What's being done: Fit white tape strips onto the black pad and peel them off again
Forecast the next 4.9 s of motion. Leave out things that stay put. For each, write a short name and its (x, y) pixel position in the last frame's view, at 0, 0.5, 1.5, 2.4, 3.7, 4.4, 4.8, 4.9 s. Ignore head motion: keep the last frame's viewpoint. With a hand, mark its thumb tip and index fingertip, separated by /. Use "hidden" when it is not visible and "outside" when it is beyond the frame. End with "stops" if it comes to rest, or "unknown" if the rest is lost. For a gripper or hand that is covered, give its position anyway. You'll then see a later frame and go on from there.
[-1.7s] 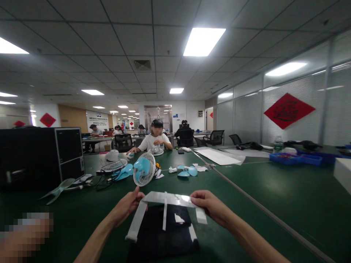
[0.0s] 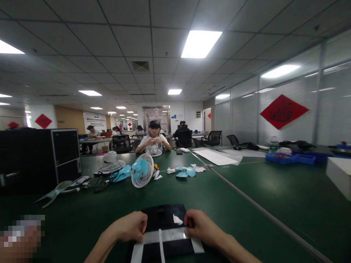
left hand: (139, 242)/(143, 236) (146, 240)/(153, 240) (147, 242)/(151, 239) (142, 243)/(145, 241) (125, 210)/(123, 212) (125, 207)/(123, 210) stops
right hand: (189, 233)/(185, 227) (178, 234)/(170, 240) outside/(160, 256) (187, 235)/(180, 237) (177, 216)/(172, 211) (162, 215)/(160, 209) stops

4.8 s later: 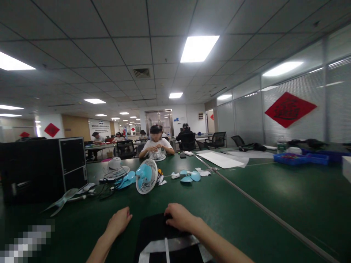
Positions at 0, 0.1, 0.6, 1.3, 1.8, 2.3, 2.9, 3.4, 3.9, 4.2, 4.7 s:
black pad: (169, 240) (168, 240) (169, 242) (231, 206) (254, 217) (256, 219) (259, 220) stops
white E-shaped tape strip: (167, 245) (166, 245) (167, 246) (224, 199) (244, 209) (245, 211) (245, 211) (246, 211) (231, 192) (224, 181) (221, 217)
right hand: (168, 223)/(164, 218) (168, 223)/(164, 218) (168, 223)/(165, 218) (234, 191)/(234, 193) (261, 203)/(260, 206) (260, 203)/(261, 207) (268, 226)/(275, 232) (271, 228)/(270, 225) (252, 197)/(250, 189) (248, 191)/(245, 186) (240, 232)/(236, 235)

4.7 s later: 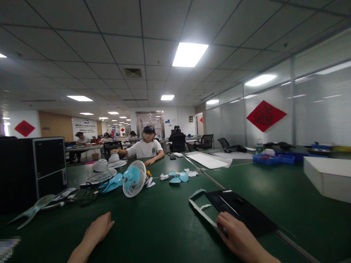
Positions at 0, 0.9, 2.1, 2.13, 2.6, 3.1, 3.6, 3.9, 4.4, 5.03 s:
black pad: (240, 212) (239, 205) (152, 237) (152, 237) stops
white E-shaped tape strip: (203, 214) (197, 213) (197, 213) (197, 213) (197, 213) (203, 217) (211, 205) (191, 192) (153, 210) (152, 237)
left hand: (111, 221)/(109, 225) (111, 221)/(109, 225) (129, 218)/(127, 217) (131, 219)/(129, 216) (139, 229)/(137, 214) (140, 226)/(137, 214) (139, 226)/(138, 214) (136, 213)/(136, 205) (137, 211)/(136, 223) (140, 243)/(130, 248)
right hand: (221, 227)/(218, 231) (246, 193)/(248, 199) (152, 217)/(151, 212) (152, 217)/(151, 212) (187, 218)/(185, 213) (217, 236)/(214, 231) (224, 217)/(223, 218) (216, 204)/(213, 204) (179, 210)/(179, 211) (181, 228)/(178, 230)

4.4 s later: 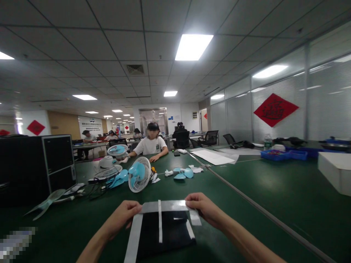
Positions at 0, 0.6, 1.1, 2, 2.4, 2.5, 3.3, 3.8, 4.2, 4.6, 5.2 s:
white E-shaped tape strip: (161, 206) (161, 232) stops
left hand: (144, 206)/(142, 218) (147, 236)/(138, 241) (147, 238)/(137, 241) (146, 237)/(156, 236) (148, 237)/(160, 238) (149, 237)/(160, 238) (147, 238)/(156, 234) (144, 239)/(149, 238) (138, 242)/(141, 240) (136, 243)/(134, 237) (121, 219)/(121, 220)
right hand: (186, 205)/(185, 206) (187, 223)/(185, 225) (187, 225)/(185, 225) (188, 227)/(184, 224) (173, 236)/(161, 241) (170, 239)/(159, 241) (165, 260)/(163, 260) (174, 231)/(170, 231) (189, 229)/(182, 230) (187, 230)/(182, 229) (174, 216)/(170, 212)

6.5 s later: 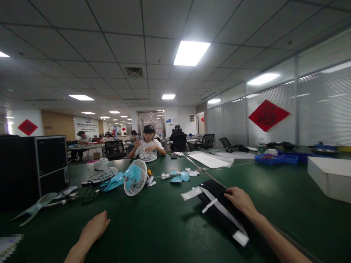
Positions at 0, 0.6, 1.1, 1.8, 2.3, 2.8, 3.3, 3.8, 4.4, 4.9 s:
black pad: (222, 207) (240, 218) (243, 217) (243, 217) (243, 217) (243, 217) (243, 217) (241, 218) (202, 210) (160, 237)
white E-shaped tape strip: (216, 202) (229, 210) (229, 210) (229, 209) (222, 199) (207, 206) (203, 218) stops
right hand: (226, 194)/(225, 194) (243, 203)/(245, 206) (253, 224)/(257, 227) (250, 225)/(250, 221) (237, 209)/(235, 211) (223, 220)/(218, 219) (226, 216)/(225, 214) (244, 202)/(246, 207) (203, 189)/(201, 189) (158, 217)/(156, 213)

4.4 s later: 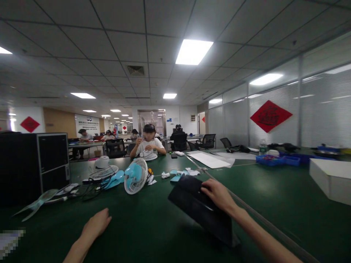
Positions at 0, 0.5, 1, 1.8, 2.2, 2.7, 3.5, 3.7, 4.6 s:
black pad: (202, 209) (160, 235) (157, 234) stops
white E-shaped tape strip: (203, 217) (203, 217) (203, 217) (203, 217) (205, 216) (218, 197) (157, 207) (157, 214) (155, 235)
left hand: (109, 216)/(107, 220) (109, 217)/(107, 221) (125, 213)/(123, 215) (141, 228)/(139, 211) (141, 229)/(139, 211) (139, 229)/(138, 210) (141, 206)/(139, 216) (141, 213)/(138, 222) (139, 238)/(132, 242)
right hand: (203, 188)/(202, 188) (158, 216)/(156, 211) (157, 215)/(155, 210) (217, 236)/(216, 226) (220, 232)/(219, 233) (231, 211)/(229, 210) (181, 207)/(179, 206) (182, 214)/(180, 213) (181, 229)/(178, 226)

